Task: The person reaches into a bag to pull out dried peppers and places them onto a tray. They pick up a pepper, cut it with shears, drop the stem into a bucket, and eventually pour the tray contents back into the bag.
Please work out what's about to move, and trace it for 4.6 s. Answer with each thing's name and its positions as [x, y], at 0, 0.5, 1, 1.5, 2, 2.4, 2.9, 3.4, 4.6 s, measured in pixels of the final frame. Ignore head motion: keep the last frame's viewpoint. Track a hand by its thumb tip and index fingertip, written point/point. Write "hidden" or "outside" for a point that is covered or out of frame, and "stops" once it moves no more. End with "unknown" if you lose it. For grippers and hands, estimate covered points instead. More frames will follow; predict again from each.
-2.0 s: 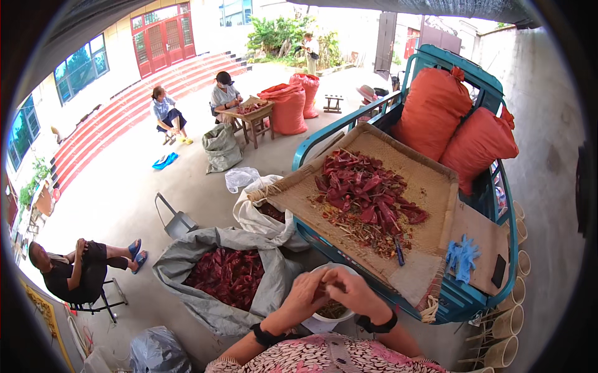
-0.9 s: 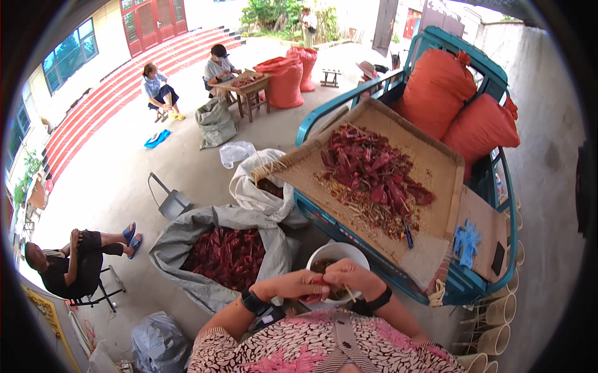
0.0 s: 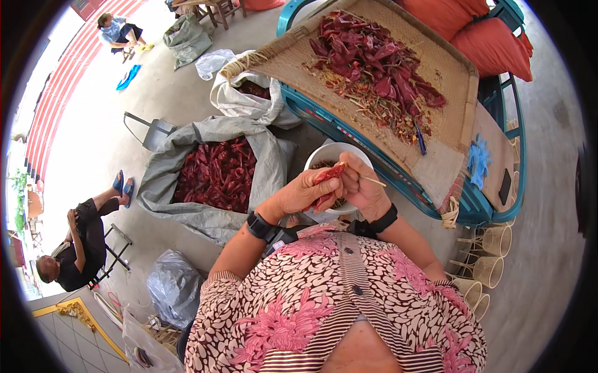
dried red pepper: [327, 181] [318, 182] [270, 172] hidden hidden hidden hidden hidden hidden
dried red pepper: hidden hidden hidden hidden hidden [392, 82] [323, 134] [318, 166] [316, 194]
left hand: [338, 180]/[338, 195] [330, 175]/[332, 182] [272, 174]/[265, 173] [257, 200]/[256, 186] [283, 202]/[284, 191] [284, 197]/[286, 190] [329, 142]/[312, 117] [318, 171]/[315, 157] [324, 201]/[327, 204]
right hand: [351, 151]/[356, 174] [334, 164]/[340, 182] [341, 167]/[348, 175] [357, 147]/[357, 143] [389, 98]/[384, 88] [393, 84]/[393, 79] [338, 130]/[333, 128] [321, 165]/[327, 166] [320, 181]/[320, 200]

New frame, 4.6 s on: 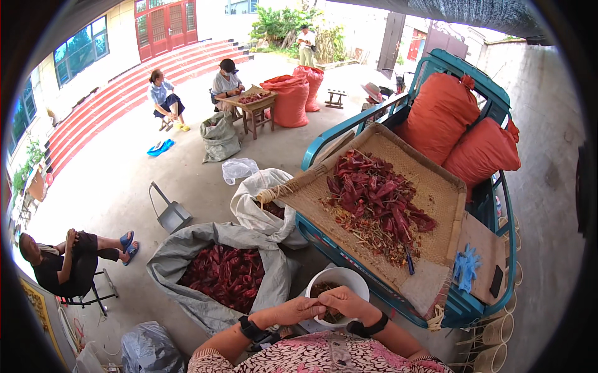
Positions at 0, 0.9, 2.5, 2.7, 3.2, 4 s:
left hand: [323, 311]/[325, 314] [306, 318]/[307, 327] [286, 309]/[290, 302] [294, 303]/[299, 295] [298, 316]/[303, 311] [272, 326]/[274, 319]
right hand: [322, 295]/[320, 310] [351, 279]/[352, 297] [400, 231]/[401, 232] [404, 233]/[403, 234] [373, 275]/[374, 276] [394, 225]/[399, 227]

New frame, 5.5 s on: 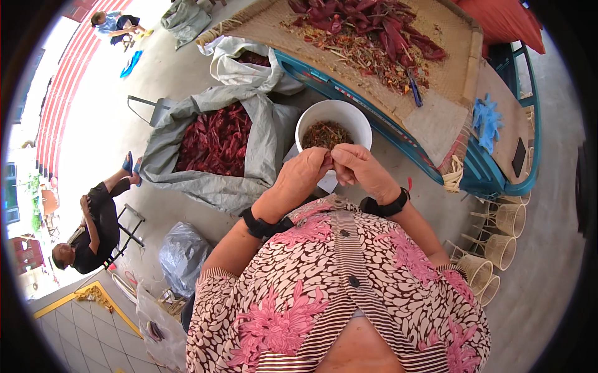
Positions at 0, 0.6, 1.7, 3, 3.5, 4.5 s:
small blue-handled shears: [415, 90] [415, 90] [415, 90] [415, 90] [429, 93] [451, 97]
dried red pepper: [331, 160] [302, 178] [267, 197] [271, 172] [303, 144] [319, 102]
left hand: [328, 165]/[328, 150] [309, 183]/[307, 176] [272, 200]/[268, 195] [279, 176]/[278, 173] [311, 151]/[307, 142] [317, 108]/[322, 94]
right hand: [338, 151]/[339, 169] [354, 159]/[355, 165] [341, 166]/[341, 166] [359, 118]/[358, 111] [432, 101]/[438, 94] [449, 103]/[452, 93]

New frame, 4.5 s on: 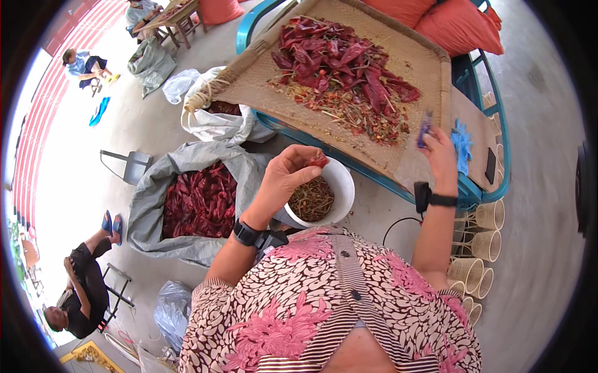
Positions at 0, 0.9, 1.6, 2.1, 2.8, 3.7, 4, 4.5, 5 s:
small blue-handled shears: [425, 131] [349, 171] [331, 171] [328, 172] [330, 171] [327, 176] [326, 172] [326, 168] [341, 188]
dried red pepper: [317, 162] [302, 160] [306, 166] [306, 167] [302, 161] [311, 167] [317, 169] [319, 168] [306, 166]
left hand: [317, 169]/[318, 154] [311, 169]/[302, 153] [305, 173]/[304, 159] [311, 174]/[306, 162] [304, 168]/[300, 155] [309, 174]/[301, 161] [318, 176]/[313, 168] [318, 176]/[316, 167] [310, 172]/[308, 165]
right hand: [424, 137]/[425, 127] [343, 173]/[343, 154] [332, 179]/[334, 163] [325, 179]/[330, 169] [327, 176]/[327, 171] [325, 181]/[329, 174] [328, 179]/[323, 184] [331, 176]/[321, 181] [330, 183]/[336, 180]

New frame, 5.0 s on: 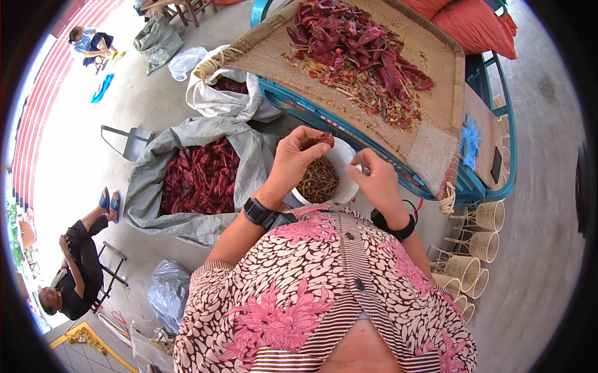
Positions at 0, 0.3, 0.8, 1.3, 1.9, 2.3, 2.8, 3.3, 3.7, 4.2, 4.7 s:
small blue-handled shears: [362, 169] [356, 151] [372, 132] [378, 137] [341, 174] [349, 163] [406, 86] [416, 96] [375, 148] [346, 158] [364, 152]
dried red pepper: [323, 141] [327, 148] [340, 141] [340, 148] [237, 180] hidden hidden hidden hidden hidden hidden
dried red pepper: hidden hidden hidden hidden hidden hidden hidden [406, 108] [339, 158] [325, 157] [305, 159]
left hand: [329, 148]/[326, 140] [333, 151]/[328, 144] [342, 148]/[341, 148] [337, 149]/[338, 150] [229, 189]/[233, 176] [220, 192]/[216, 179] [272, 198]/[274, 187] [291, 183]/[289, 159] [347, 179]/[355, 147] [332, 166]/[332, 153] [321, 165]/[320, 154]
right hand: [350, 162]/[356, 160] [344, 146]/[346, 152] [357, 131]/[358, 159] [362, 136]/[367, 159] [338, 176]/[347, 173] [345, 168]/[350, 162] [403, 89]/[409, 92] [408, 101]/[406, 108] [364, 158]/[368, 155] [332, 161]/[344, 161] [347, 158]/[354, 169]

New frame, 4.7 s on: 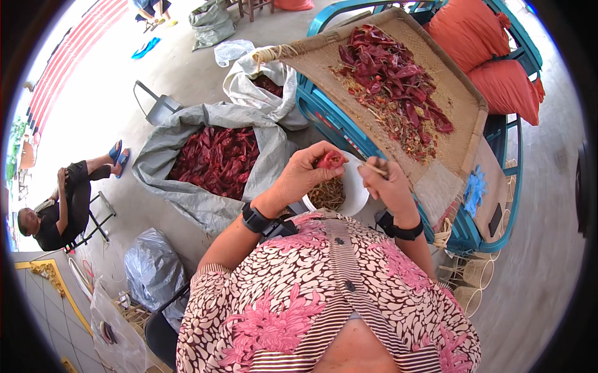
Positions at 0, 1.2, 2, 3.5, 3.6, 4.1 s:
small blue-handled shears: [381, 169] [416, 125] [374, 164] [357, 166] [357, 166] [349, 167]
dried red pepper: hidden [409, 124] [346, 149] [331, 159] stops
left hand: [342, 169]/[344, 160] [278, 194]/[280, 185] [354, 164]/[357, 136] [330, 161]/[330, 155] [330, 161]/[330, 154] [336, 169]/[332, 163]
right hand: [366, 170]/[369, 182] [411, 127]/[406, 124] [367, 165]/[360, 164] [350, 171]/[357, 163] [350, 171]/[357, 163] [349, 165]/[343, 177]

